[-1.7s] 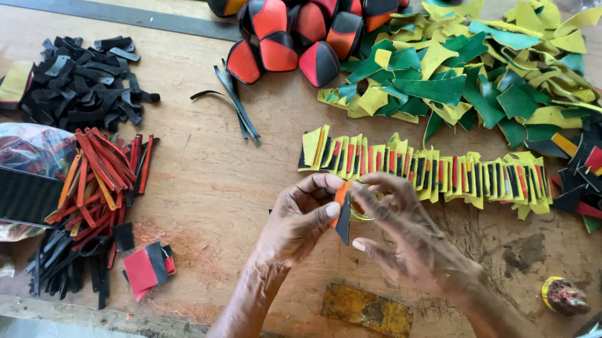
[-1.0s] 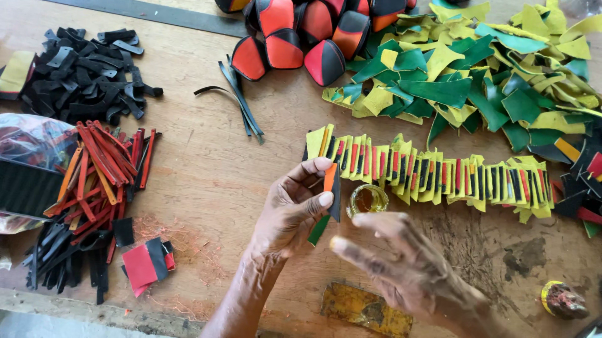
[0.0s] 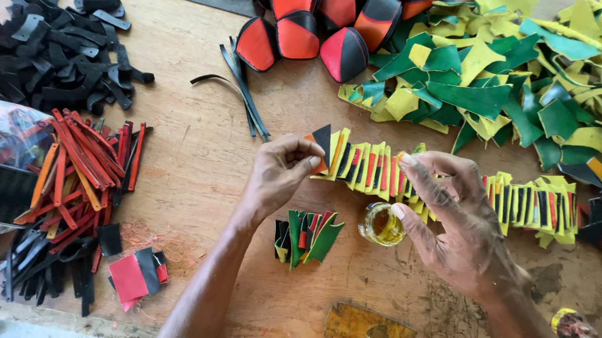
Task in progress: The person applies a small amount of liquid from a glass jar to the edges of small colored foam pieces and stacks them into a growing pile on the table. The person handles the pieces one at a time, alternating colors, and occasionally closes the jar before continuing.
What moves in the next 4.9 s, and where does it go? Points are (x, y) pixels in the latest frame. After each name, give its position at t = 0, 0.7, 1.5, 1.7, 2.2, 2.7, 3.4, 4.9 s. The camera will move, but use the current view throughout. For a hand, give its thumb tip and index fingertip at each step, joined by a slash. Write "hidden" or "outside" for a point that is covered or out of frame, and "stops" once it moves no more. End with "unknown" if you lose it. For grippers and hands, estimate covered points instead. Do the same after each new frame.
orange and black foam piece: (319, 148) (320, 150) (324, 162) (324, 162) (324, 162) (324, 162) (324, 162) hidden
green and yellow foam piece: (325, 240) (325, 240) (343, 243) (333, 244) (345, 244) (351, 251) (339, 231) (320, 156)
left hand: (319, 159)/(322, 153) (315, 162)/(318, 142) (338, 232)/(336, 224) (321, 219)/(320, 207) (340, 243)/(343, 203) (347, 244)/(353, 204) (333, 226)/(340, 190) (309, 190)/(310, 165)
right hand: (397, 213)/(406, 161) (401, 234)/(402, 180) (391, 256)/(378, 218) (395, 270)/(394, 234) (385, 298)/(398, 229) (361, 301)/(377, 224) (367, 282)/(353, 281) (401, 217)/(415, 166)

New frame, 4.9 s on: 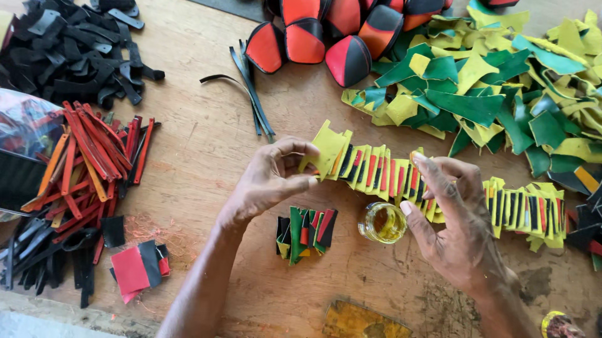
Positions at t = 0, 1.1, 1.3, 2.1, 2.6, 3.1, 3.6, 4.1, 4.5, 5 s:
red and black foam piece: (325, 228) (325, 228) (330, 216) (344, 234) (363, 252) (367, 251) (362, 235) (367, 251) (323, 182) (320, 148)
left hand: (313, 183)/(315, 158) (318, 170)/(314, 159) (328, 222)/(319, 206) (337, 233)/(335, 208) (344, 244)/(351, 211) (350, 241)/(356, 208) (347, 229)/(352, 198) (353, 243)/(358, 209) (319, 199)/(318, 187) (316, 156)/(317, 143)
right hand: (403, 208)/(418, 157) (398, 242)/(391, 200) (392, 260)/(381, 215) (400, 274)/(404, 249) (370, 294)/(384, 230) (370, 265)/(376, 230) (367, 270)/(354, 277) (397, 227)/(386, 228) (408, 220)/(434, 173) (408, 216)/(426, 175)

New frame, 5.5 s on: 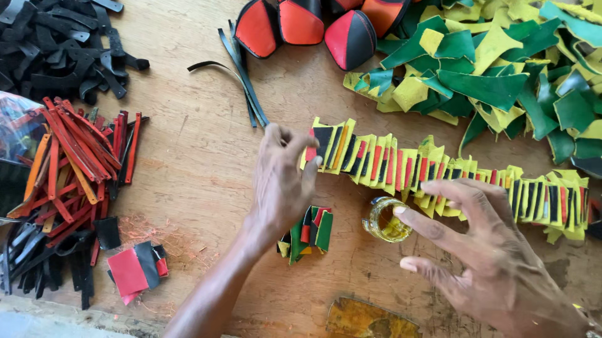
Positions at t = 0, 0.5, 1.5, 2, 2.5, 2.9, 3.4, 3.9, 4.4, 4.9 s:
green and yellow foam piece: (324, 230) (329, 234) (347, 246) (347, 235) (351, 227) (361, 255) (313, 173) (317, 145) (309, 150) (309, 150)
left hand: (316, 160)/(312, 148) (317, 241)/(325, 227) (339, 249)/(343, 220) (337, 235)/(340, 208) (341, 231)/(342, 201) (354, 254)/(355, 220) (311, 192)/(314, 181) (312, 152)/(309, 138) (315, 168)/(311, 156) (309, 224)/(328, 210)
right hand: (405, 266)/(396, 212) (400, 249)/(388, 208) (371, 314)/(399, 255) (358, 303)/(371, 253) (350, 283)/(355, 264) (381, 233)/(378, 226) (412, 249)/(455, 197) (406, 227)/(430, 172) (404, 250)/(403, 198) (392, 251)/(392, 224)

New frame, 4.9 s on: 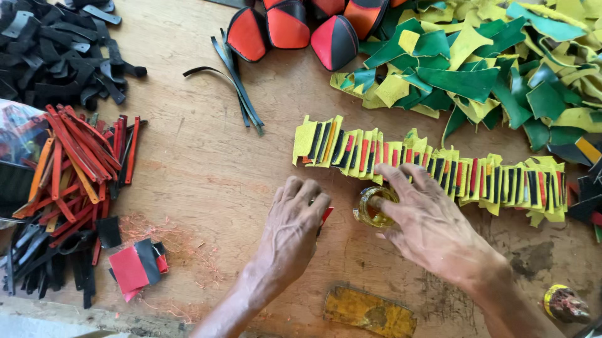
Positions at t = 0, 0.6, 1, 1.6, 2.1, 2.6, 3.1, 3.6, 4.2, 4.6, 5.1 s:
red foam piece with black end: (325, 216) (329, 208) (342, 220) (347, 216) (347, 218) (344, 219) (350, 236) (343, 212) (300, 161) (302, 144) (306, 141)
left hand: (306, 212)/(324, 198) (330, 215)/(326, 204) (335, 226)/(341, 198) (340, 221)/(346, 190) (340, 225)/(347, 193) (340, 222)/(345, 193) (345, 239)/(353, 207) (337, 219)/(342, 190) (298, 169)/(298, 160) (292, 144)/(294, 131) (300, 139)/(304, 124)
right hand: (386, 235)/(385, 210) (401, 258)/(399, 227) (387, 274)/(405, 209) (362, 272)/(367, 238) (372, 239)/(375, 235) (398, 218)/(379, 210) (387, 216)/(380, 189) (367, 250)/(354, 247) (400, 218)/(396, 184) (392, 201)/(391, 165) (395, 204)/(396, 167)

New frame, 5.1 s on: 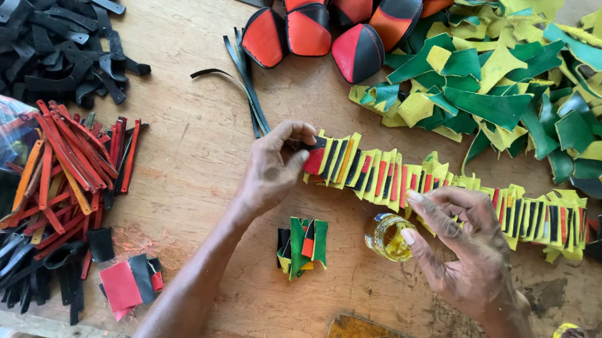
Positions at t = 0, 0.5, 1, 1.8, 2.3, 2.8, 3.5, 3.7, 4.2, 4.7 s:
green and yellow foam piece: (321, 241) (321, 241) (321, 256) (329, 249) (365, 276) (366, 274) (361, 259) (361, 258) (371, 282) (381, 293)
left hand: (308, 153)/(314, 138) (314, 182)/(319, 173) (320, 238)/(327, 223) (324, 245)/(320, 229) (354, 273)/(355, 238) (354, 264)/(357, 231) (347, 250)/(351, 216) (348, 248)/(352, 215) (358, 267)/(364, 230) (365, 275)/(372, 236)
right hand: (408, 234)/(414, 198) (416, 260)/(410, 218) (387, 263)/(387, 226) (419, 297)/(420, 269) (370, 331)/(396, 259) (367, 322)/(392, 282) (381, 280)/(372, 273) (376, 282)/(382, 276) (398, 244)/(386, 242) (385, 262)/(386, 257)

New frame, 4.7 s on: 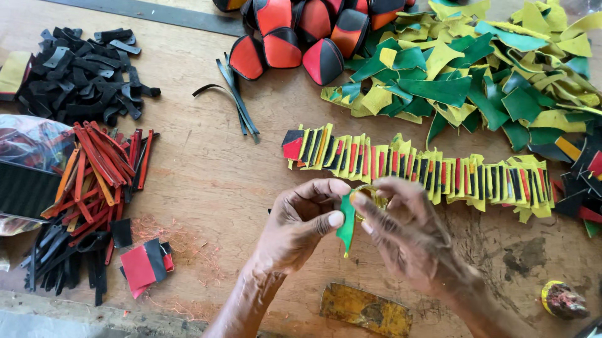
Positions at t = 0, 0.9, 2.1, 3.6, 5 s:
green and yellow foam piece: (346, 222) (311, 175) (296, 135) (289, 142) (289, 142)
black and orange-red foam piece: (304, 209) (304, 209) (304, 209) (339, 214) (333, 205)
left hand: (339, 220)/(344, 191) (311, 195)/(312, 184) (298, 147)/(298, 136) (330, 213)/(334, 192) (326, 207)/(328, 183)
right hand: (366, 223)/(355, 204) (376, 235)/(372, 215) (383, 212)/(381, 169) (360, 262)/(372, 196) (366, 236)/(350, 224)

